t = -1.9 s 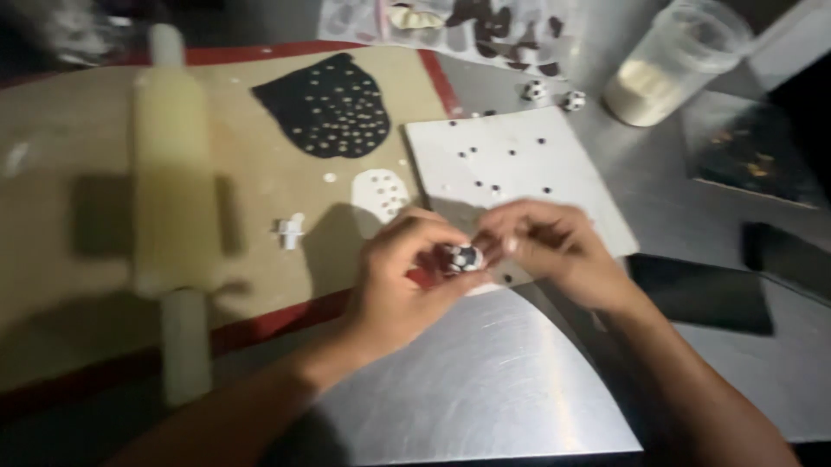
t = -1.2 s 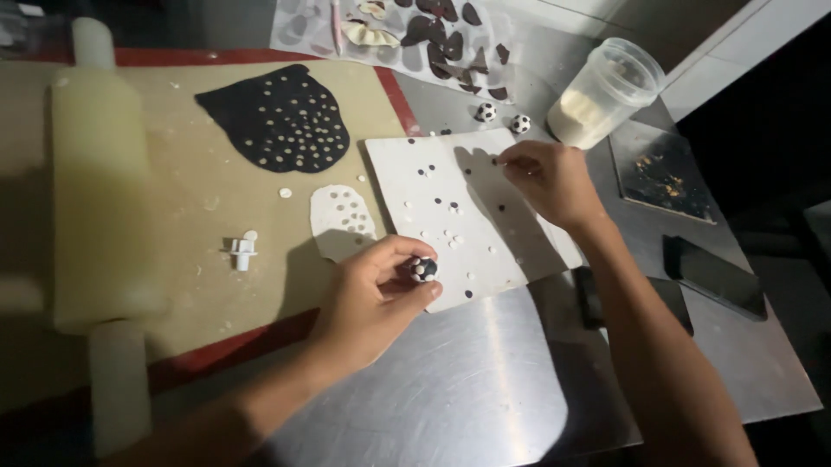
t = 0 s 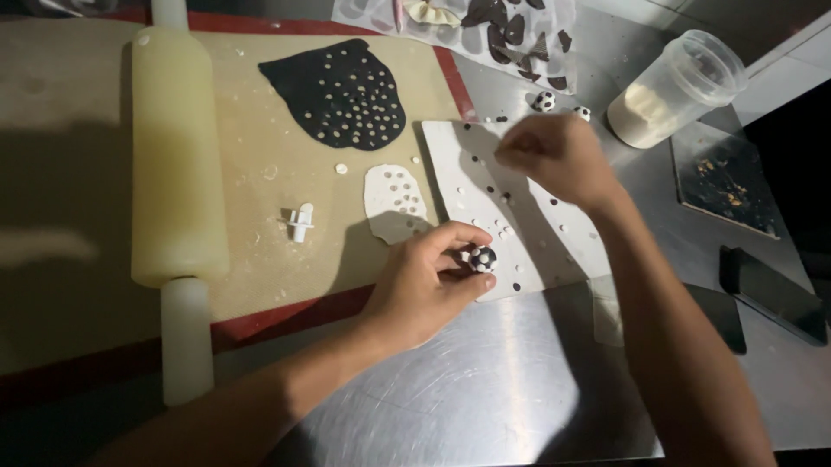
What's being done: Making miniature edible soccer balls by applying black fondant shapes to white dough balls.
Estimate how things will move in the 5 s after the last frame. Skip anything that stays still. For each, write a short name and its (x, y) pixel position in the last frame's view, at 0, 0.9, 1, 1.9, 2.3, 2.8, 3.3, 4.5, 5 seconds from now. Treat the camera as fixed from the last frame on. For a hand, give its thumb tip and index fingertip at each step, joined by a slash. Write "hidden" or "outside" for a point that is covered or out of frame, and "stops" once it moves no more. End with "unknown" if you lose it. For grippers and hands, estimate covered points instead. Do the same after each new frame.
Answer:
small black-and-white fondant soccer ball: (482, 259) (461, 258) (460, 257) (458, 240) (454, 241) (444, 240) (457, 240) (463, 230) (460, 227)
left hand: (491, 280)/(487, 242) (475, 277)/(469, 242) (476, 278)/(468, 242) (470, 263)/(464, 231) (450, 240)/(458, 226) (447, 248)/(458, 236) (455, 242)/(468, 228) (467, 250)/(470, 193) (467, 247)/(469, 207)
right hand: (505, 166)/(501, 159) (485, 274)/(481, 263) (484, 273)/(480, 260) (481, 260)/(480, 250) (474, 255)/(467, 241) (464, 260)/(457, 246) (482, 255)/(476, 244) (516, 212)/(509, 196) (488, 241)/(480, 232)

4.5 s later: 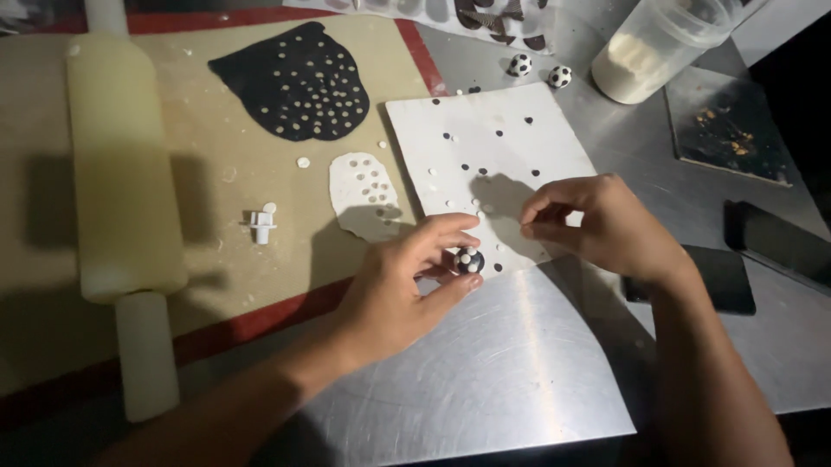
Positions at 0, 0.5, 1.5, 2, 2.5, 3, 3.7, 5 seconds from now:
left hand: (474, 280)/(474, 223) (474, 278)/(476, 237) (475, 284)/(482, 246) (483, 285)/(485, 250) (474, 265)/(476, 230) (479, 264)/(480, 236) (475, 274)/(472, 240) (485, 277)/(486, 237)
right hand: (531, 237)/(522, 221) (497, 270)/(487, 262) (494, 273)/(494, 257) (509, 268)/(509, 255) (553, 227)/(543, 206) (530, 200)/(520, 181) (498, 136)/(491, 126) (502, 269)/(494, 260)

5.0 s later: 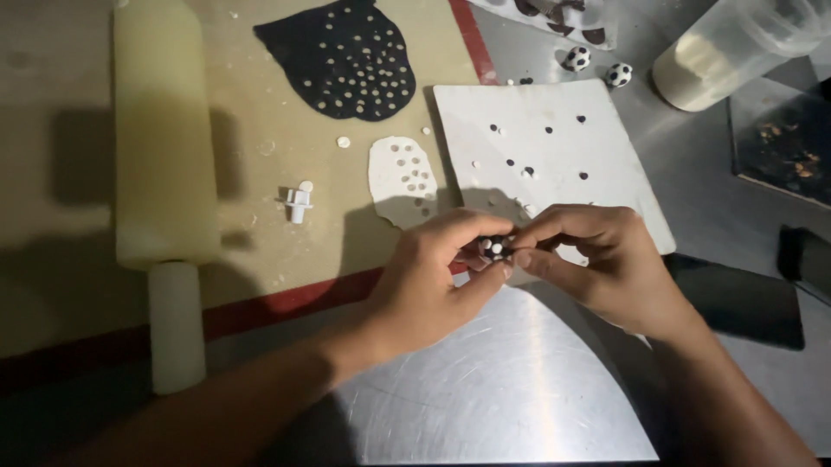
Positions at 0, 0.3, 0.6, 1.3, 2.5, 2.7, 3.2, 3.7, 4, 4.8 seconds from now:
small black-and-white fondant soccer ball: (495, 248) (496, 245) (494, 244) (488, 238) (442, 212) (432, 202) (449, 210) (443, 211) (451, 215) (491, 221)
left hand: (506, 266)/(511, 224) (505, 263)/(512, 224) (504, 261)/(510, 223) (499, 262)/(507, 216) (451, 229)/(453, 200) (444, 218)/(443, 187) (462, 228)/(459, 193) (456, 231)/(458, 197) (464, 236)/(466, 203) (499, 242)/(504, 204)
right hand: (524, 259)/(516, 249) (520, 264)/(515, 254) (518, 258)/(513, 251) (515, 249)/(514, 245) (525, 174)/(522, 158) (512, 150)/(504, 131) (493, 146)/(494, 135) (519, 136)/(520, 129) (534, 196)/(527, 194) (516, 233)/(508, 227)

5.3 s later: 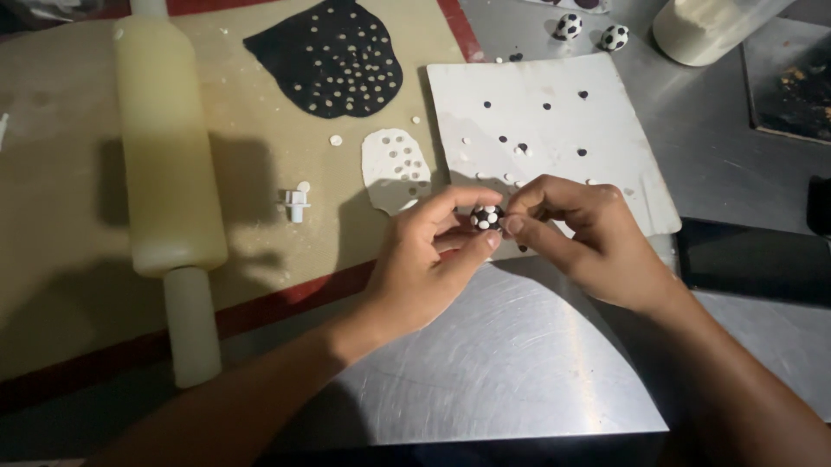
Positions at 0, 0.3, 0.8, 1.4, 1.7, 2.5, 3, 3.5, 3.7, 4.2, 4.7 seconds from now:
small black-and-white fondant soccer ball: (487, 217) (485, 218) (483, 219) (484, 215) (487, 218) (480, 217) (488, 237) (427, 183) (445, 182) (442, 186) (442, 190)
left hand: (495, 239)/(499, 200) (496, 240)/(500, 202) (493, 238)/(498, 201) (474, 213)/(490, 195) (477, 215)/(492, 196) (484, 229)/(490, 200) (485, 259)/(501, 220) (438, 200)/(432, 165) (458, 200)/(455, 167) (457, 202)/(452, 169) (457, 207)/(453, 172)
right hand: (516, 227)/(511, 225) (513, 228)/(508, 227) (507, 228)/(508, 226) (511, 230)/(511, 219) (504, 235)/(500, 215) (554, 203)/(552, 198) (595, 165)/(593, 157) (570, 156)/(564, 146) (546, 168)/(536, 147) (475, 160)/(472, 151) (470, 152)/(475, 146)

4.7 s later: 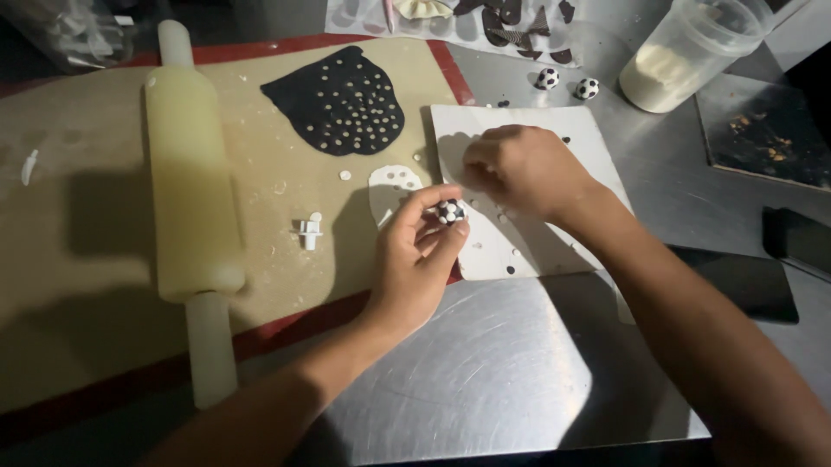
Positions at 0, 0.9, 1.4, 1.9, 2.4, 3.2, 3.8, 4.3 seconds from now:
small black-and-white fondant soccer ball: (451, 211) (471, 221) (465, 216) (430, 205) (457, 213) (466, 223) (464, 223) (471, 223)
left hand: (465, 227)/(460, 195) (482, 238)/(481, 202) (477, 232)/(473, 198) (445, 220)/(434, 185) (470, 231)/(461, 195) (477, 240)/(475, 206) (477, 239)/(476, 204) (480, 240)/(483, 206)
right hand: (475, 177)/(479, 171) (496, 231)/(490, 227) (509, 222)/(503, 216) (529, 190)/(528, 179) (492, 150)/(488, 142) (493, 232)/(489, 226) (484, 233)/(482, 224) (489, 230)/(494, 221)

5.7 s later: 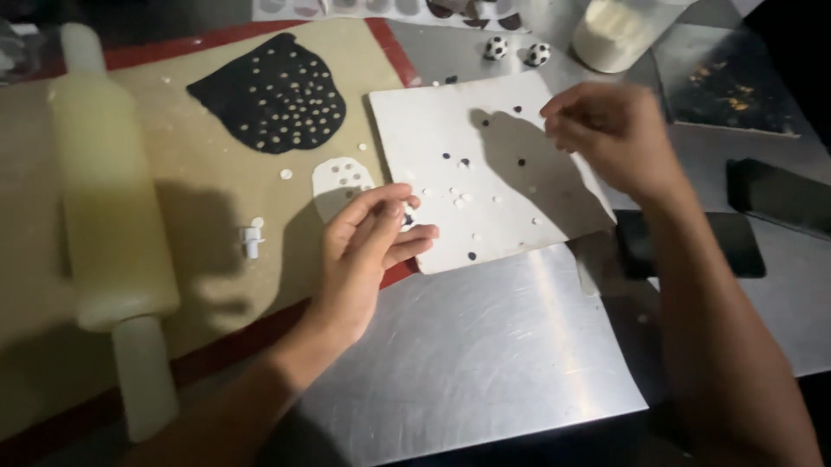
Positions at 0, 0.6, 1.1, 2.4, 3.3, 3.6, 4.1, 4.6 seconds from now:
small black-and-white fondant soccer ball: (405, 217) (411, 219) (426, 210) (428, 219) (492, 259) (579, 321) (624, 372) (633, 385)
left hand: (394, 208)/(409, 192) (410, 216)/(421, 203) (420, 222)/(432, 190) (428, 227)/(436, 197) (496, 279)/(486, 229) (587, 343)/(605, 290) (608, 281)/(630, 233) (629, 330)/(617, 261)
right hand: (550, 120)/(546, 112) (525, 120)/(517, 107) (509, 137)/(503, 125) (448, 228)/(445, 218) (534, 225)/(519, 212) (595, 320)/(556, 293) (600, 382)/(603, 330) (656, 385)/(626, 312)

